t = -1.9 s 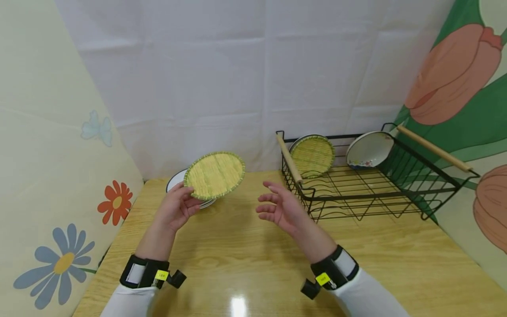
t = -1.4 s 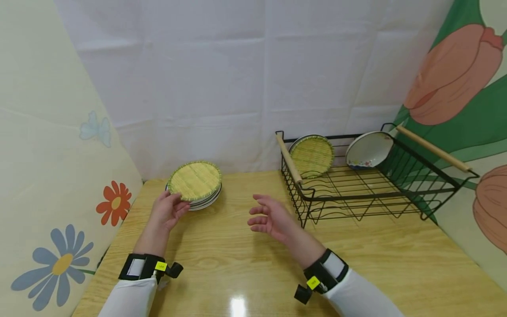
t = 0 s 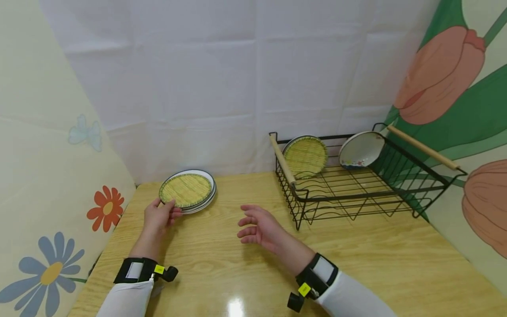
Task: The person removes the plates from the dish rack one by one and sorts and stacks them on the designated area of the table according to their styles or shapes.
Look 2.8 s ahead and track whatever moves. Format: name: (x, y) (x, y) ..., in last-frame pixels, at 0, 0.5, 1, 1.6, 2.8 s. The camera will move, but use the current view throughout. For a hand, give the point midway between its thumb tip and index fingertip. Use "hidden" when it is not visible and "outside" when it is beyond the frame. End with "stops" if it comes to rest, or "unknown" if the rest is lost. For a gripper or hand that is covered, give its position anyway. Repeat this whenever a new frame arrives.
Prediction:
left hand: (179, 198) (175, 199) (174, 198) (186, 189) unknown
right hand: (253, 210) (252, 212) (250, 212) (275, 157) unknown

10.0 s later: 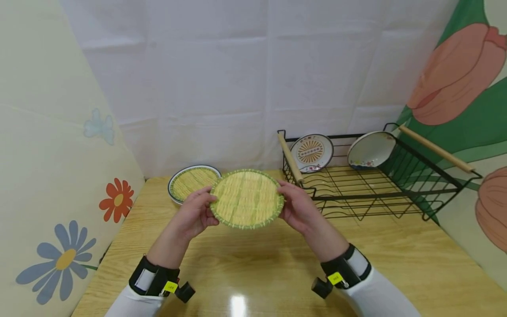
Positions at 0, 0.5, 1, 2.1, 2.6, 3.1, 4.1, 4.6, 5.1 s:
round woven bamboo plate: (246, 199) (248, 192) (248, 179) (253, 188) stops
left hand: (230, 195) (234, 188) (233, 176) (244, 192) (247, 196) (249, 195) (243, 201) (244, 208) unknown
right hand: (284, 184) (283, 179) (281, 171) (285, 184) (284, 187) (282, 192) (278, 186) (259, 198) unknown

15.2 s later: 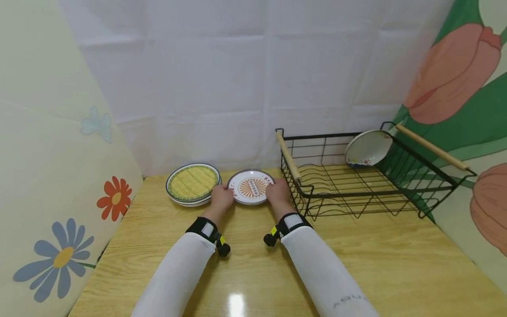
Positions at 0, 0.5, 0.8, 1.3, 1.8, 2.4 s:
right hand: (281, 184) (280, 185) (278, 187) (266, 191) (277, 196) unknown

